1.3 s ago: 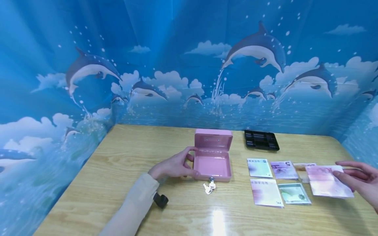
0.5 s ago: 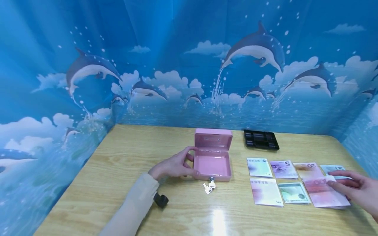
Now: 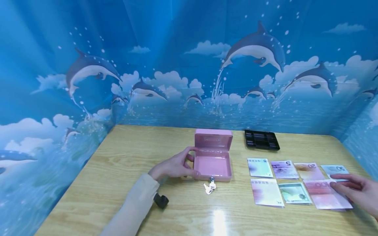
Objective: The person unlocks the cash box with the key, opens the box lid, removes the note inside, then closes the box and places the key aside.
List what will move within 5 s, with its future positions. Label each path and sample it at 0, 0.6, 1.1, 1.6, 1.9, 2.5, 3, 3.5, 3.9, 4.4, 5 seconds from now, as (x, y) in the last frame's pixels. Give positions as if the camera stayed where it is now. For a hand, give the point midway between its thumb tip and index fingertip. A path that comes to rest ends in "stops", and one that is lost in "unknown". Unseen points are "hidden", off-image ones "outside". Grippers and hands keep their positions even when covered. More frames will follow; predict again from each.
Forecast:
pink 100 banknote: (328, 195) (327, 196) (321, 201) stops

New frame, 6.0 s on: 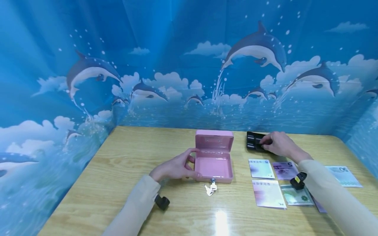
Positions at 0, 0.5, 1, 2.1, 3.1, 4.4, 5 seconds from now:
black coin tray: (262, 142) (262, 145) (264, 148) (258, 155) (251, 163) (226, 163) (217, 163)
right hand: (261, 146) (260, 148) (262, 151) (256, 159) (250, 167) (225, 167) (216, 166)

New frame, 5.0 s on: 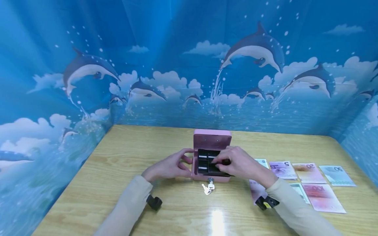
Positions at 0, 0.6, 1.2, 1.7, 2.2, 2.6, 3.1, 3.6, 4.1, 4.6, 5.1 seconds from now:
left hand: (194, 162) (193, 163) (193, 163) (194, 163) (190, 152) (188, 136) (194, 130) (197, 132) (196, 139) (197, 146) (197, 152)
right hand: (214, 165) (209, 166) (209, 167) (209, 165) (224, 147) (231, 133) (228, 131) (227, 133) (227, 139) (228, 147) (228, 154)

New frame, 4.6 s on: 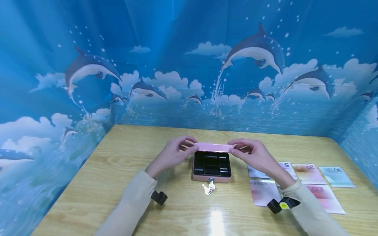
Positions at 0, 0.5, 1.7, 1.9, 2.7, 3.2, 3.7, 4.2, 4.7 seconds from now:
left hand: (198, 146) (198, 152) (197, 166) (196, 168) (196, 169) (197, 170) (199, 164) (200, 163) (201, 162)
right hand: (229, 148) (229, 154) (228, 168) (228, 170) (227, 174) (227, 174) (229, 175) (217, 189) (212, 189)

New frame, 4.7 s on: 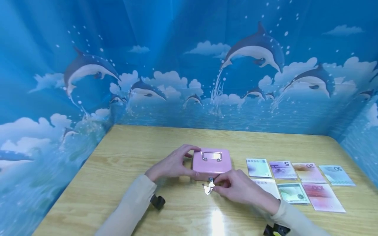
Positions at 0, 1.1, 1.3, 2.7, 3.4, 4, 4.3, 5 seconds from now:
bunch of silver keys: (209, 187) (209, 182) (209, 182) (211, 177) stops

